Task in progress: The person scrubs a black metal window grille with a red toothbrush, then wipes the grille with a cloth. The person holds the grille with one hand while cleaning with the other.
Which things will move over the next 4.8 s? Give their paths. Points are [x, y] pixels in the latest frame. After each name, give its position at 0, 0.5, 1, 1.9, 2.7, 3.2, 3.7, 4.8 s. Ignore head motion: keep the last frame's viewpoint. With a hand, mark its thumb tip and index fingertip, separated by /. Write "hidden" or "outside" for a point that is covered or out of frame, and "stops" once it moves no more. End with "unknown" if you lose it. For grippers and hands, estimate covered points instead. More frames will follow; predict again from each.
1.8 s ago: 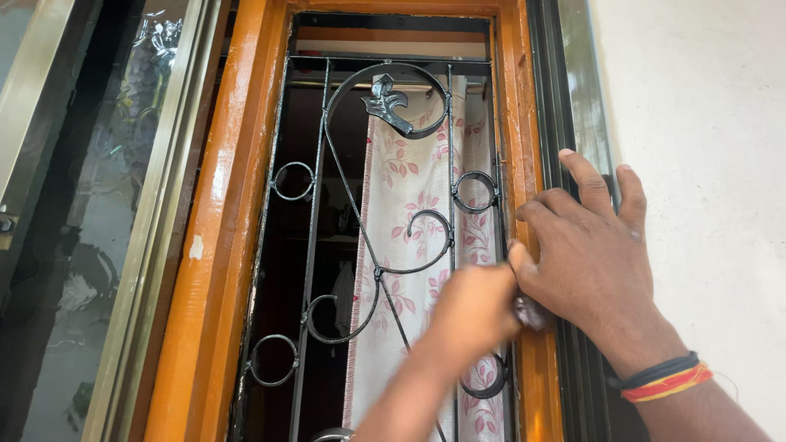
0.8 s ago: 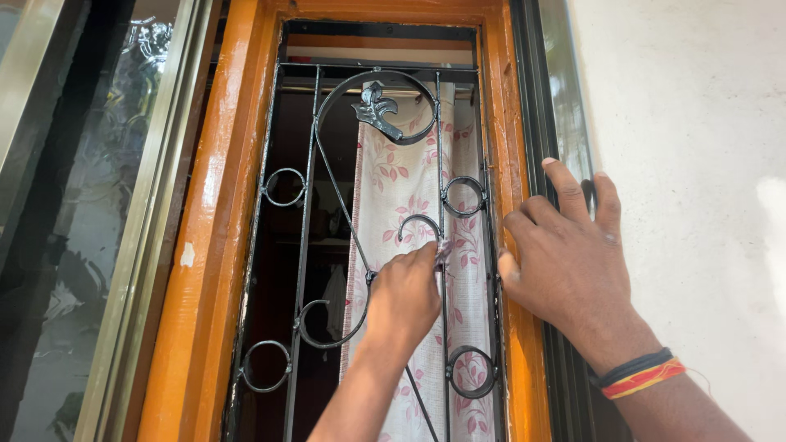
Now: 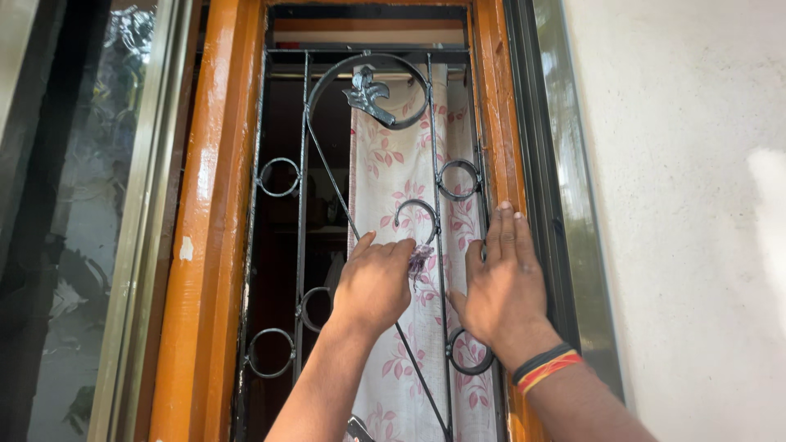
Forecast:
small purple and white cloth: [420, 260] [429, 246] [425, 204] [411, 184] [405, 192] [416, 198] [388, 185] [410, 203]
left hand: [394, 268]/[409, 244] [409, 259]/[411, 249] [429, 217]/[418, 209] [407, 192]/[407, 194] [424, 189]/[410, 192] [427, 198]/[426, 200] [397, 173]/[404, 181] [391, 185]/[396, 208]
right hand: [447, 285]/[484, 227] [428, 313]/[446, 277] [413, 317]/[443, 285] [428, 320]/[451, 279] stops

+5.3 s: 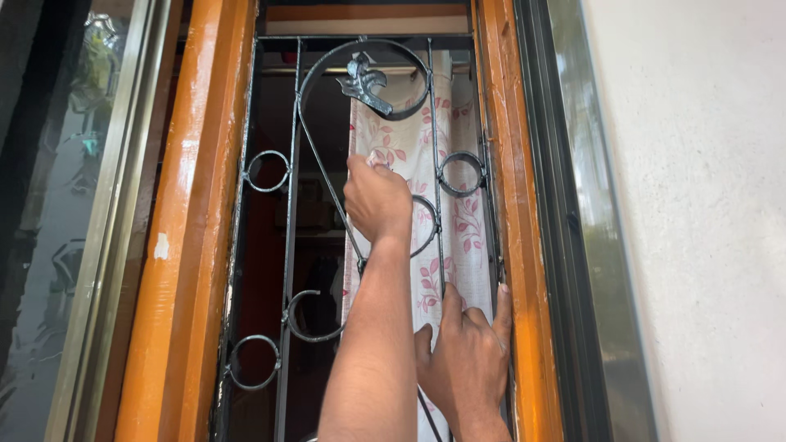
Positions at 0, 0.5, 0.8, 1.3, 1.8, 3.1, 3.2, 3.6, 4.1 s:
small purple and white cloth: [377, 165] [405, 176] [415, 188] [411, 201] [429, 195] hidden hidden [394, 177] hidden
left hand: [378, 163]/[370, 169] [413, 169]/[413, 199] [397, 176]/[411, 203] [402, 193]/[413, 207] [429, 169]/[419, 187] [469, 179]/[431, 211] [459, 170]/[429, 206] [409, 161]/[415, 197] [386, 173]/[406, 200]

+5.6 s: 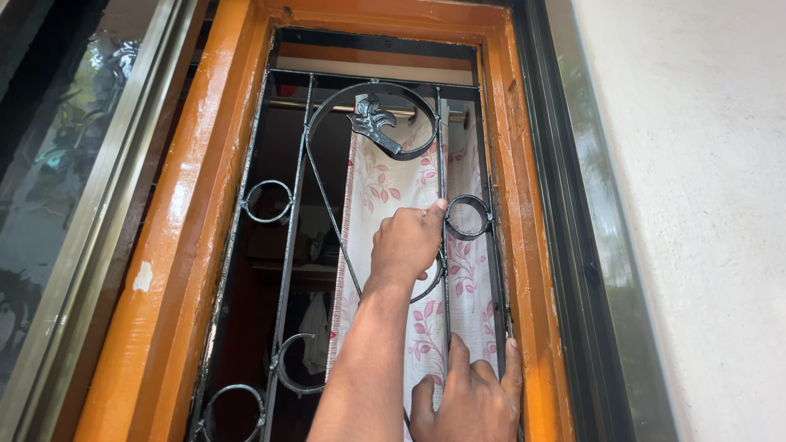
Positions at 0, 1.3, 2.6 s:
left hand: [441, 200]/[434, 243] [451, 242]/[435, 267] [420, 316]/[413, 299]

